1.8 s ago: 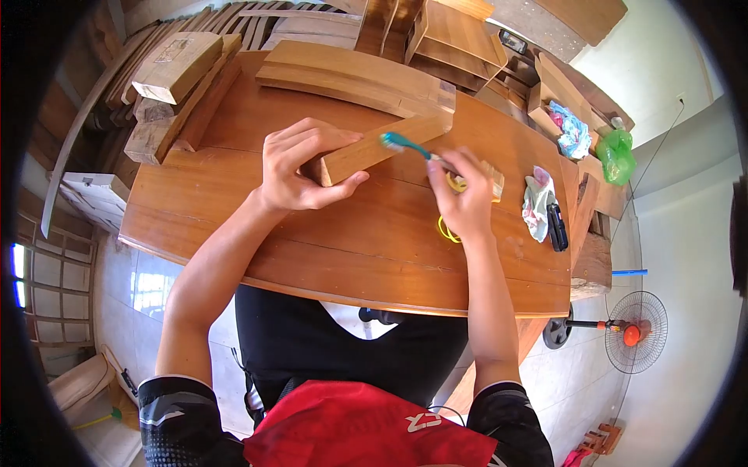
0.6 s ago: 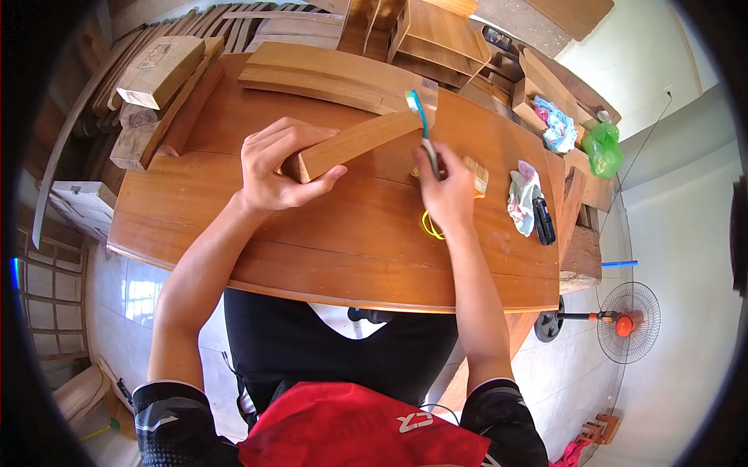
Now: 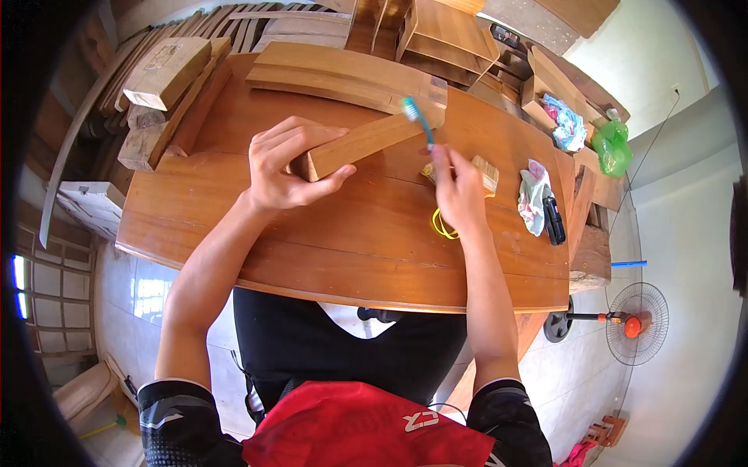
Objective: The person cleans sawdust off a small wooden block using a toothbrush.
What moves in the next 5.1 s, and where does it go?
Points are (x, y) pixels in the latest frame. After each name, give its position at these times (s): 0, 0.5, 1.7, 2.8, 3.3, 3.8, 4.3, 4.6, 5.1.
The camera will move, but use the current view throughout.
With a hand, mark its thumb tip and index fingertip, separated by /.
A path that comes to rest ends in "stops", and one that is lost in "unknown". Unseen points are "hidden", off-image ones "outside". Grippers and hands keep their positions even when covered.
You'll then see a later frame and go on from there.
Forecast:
teal toothbrush: (429, 140) (396, 162) (443, 132) (400, 157) (383, 155) (456, 127) (405, 147) (442, 132) (437, 137)
left hand: (347, 162)/(338, 132) (343, 156)/(334, 125) (344, 157)/(335, 125) (348, 154)/(337, 123) (348, 150)/(332, 115) (349, 155)/(334, 117) stops
right hand: (432, 149)/(427, 160) (403, 173)/(398, 175) (444, 141)/(444, 151) (398, 173)/(406, 170) (384, 169)/(391, 163) (449, 143)/(447, 142) (408, 161)/(405, 164) (437, 145)/(431, 147) (441, 151)/(439, 157)

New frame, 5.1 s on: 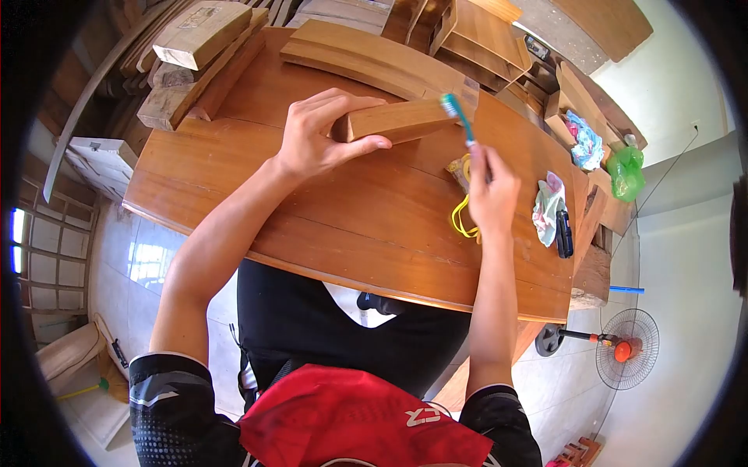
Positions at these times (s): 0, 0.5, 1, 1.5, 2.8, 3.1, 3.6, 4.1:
teal toothbrush: (469, 135) (482, 135) (485, 136) (484, 132) (447, 145) (448, 141) (446, 151) (466, 132)
small wooden block: (400, 121) (402, 117) (405, 120) (398, 126) (433, 113) (431, 108) (433, 112) (430, 105)
left hand: (388, 144)/(380, 100) (390, 139)/(378, 97) (380, 127)/(378, 93) (454, 115)/(432, 86) (416, 134)/(419, 87) (413, 133)/(412, 86) (418, 139)/(421, 91) (421, 130)/(416, 81)
right hand: (472, 150)/(467, 156) (483, 145)/(478, 153) (488, 145)/(485, 150) (487, 146)/(484, 151) (455, 157)/(457, 144) (454, 155)/(454, 144) (448, 163)/(450, 150) (464, 149)/(467, 137)

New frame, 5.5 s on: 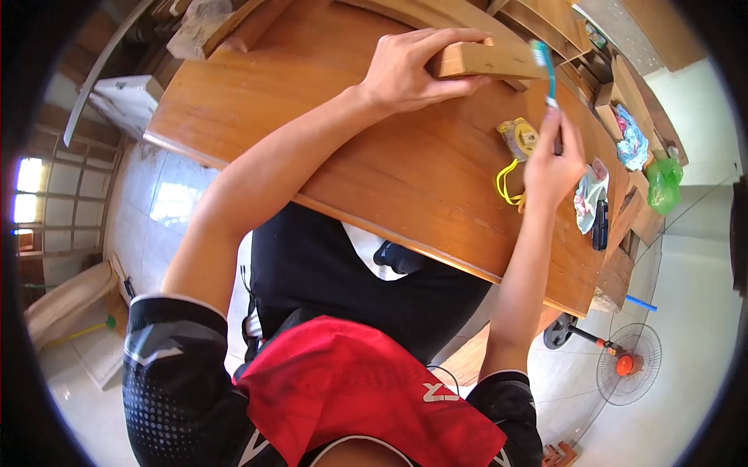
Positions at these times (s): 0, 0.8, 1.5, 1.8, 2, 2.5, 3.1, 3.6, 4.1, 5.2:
teal toothbrush: (552, 95) (553, 92) (532, 95) (538, 96) (540, 92) (497, 102) (527, 98) (522, 94) (505, 105) (531, 101)
right hand: (547, 107)/(547, 100) (545, 113)/(544, 106) (525, 112)/(530, 106) (534, 114)/(538, 103) (535, 109)/(540, 103) (514, 117)/(522, 106) (521, 113)/(524, 109) (523, 112)/(523, 106) (509, 124)/(517, 116) (531, 119)/(533, 110)

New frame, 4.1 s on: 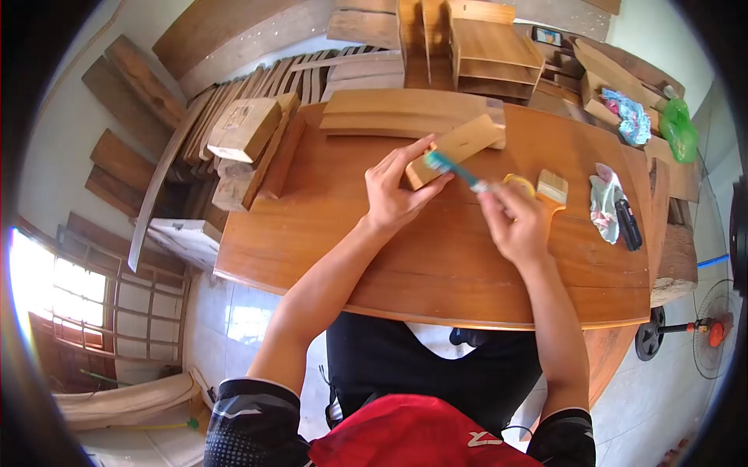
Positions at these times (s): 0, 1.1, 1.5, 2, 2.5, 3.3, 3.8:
teal toothbrush: (472, 181) (492, 165) (481, 174) (480, 178) (493, 164) (494, 163) (502, 156)
right hand: (481, 195)/(486, 185) (498, 180)/(498, 170) (495, 184)/(494, 174) (493, 188)/(491, 176) (496, 181)/(497, 171) (501, 177)/(504, 168) (501, 178)/(503, 166)

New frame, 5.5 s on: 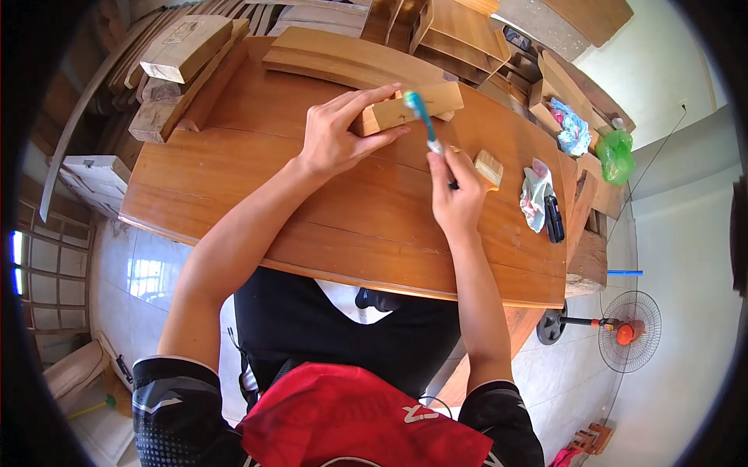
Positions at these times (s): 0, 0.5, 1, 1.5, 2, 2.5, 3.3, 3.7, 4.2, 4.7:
teal toothbrush: (432, 137) (445, 134) (449, 129) (446, 131) (448, 131) (464, 126) (468, 120) (456, 105) (449, 108) (446, 118)
right hand: (432, 154)/(435, 145) (442, 151)/(445, 142) (446, 146)/(453, 139) (440, 149)/(446, 140) (443, 149)/(445, 142) (458, 142)/(463, 134) (463, 144)/(465, 136) (462, 110)/(465, 115) (455, 117)/(459, 124) (452, 129)/(455, 127)

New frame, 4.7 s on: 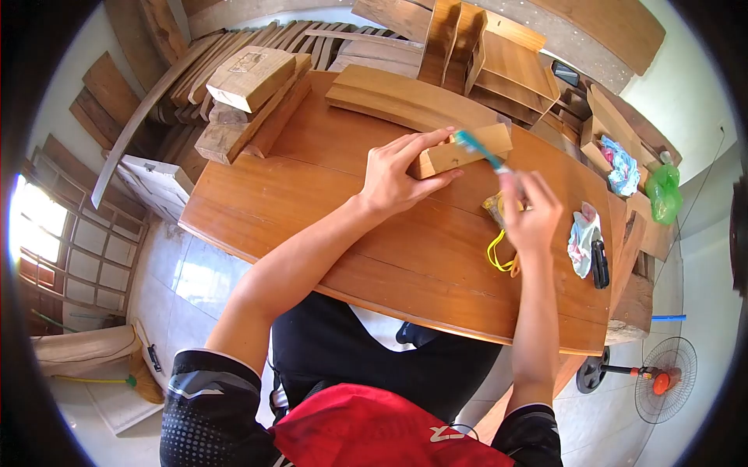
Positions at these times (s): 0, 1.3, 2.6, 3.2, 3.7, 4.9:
teal toothbrush: (497, 165) (481, 170) (525, 158) (481, 176) (526, 161) (532, 164)
right hand: (502, 175)/(505, 173) (487, 177)/(498, 172) (523, 168)/(528, 169) (489, 178)/(500, 175) (519, 169)/(526, 167) (528, 171)/(532, 170)

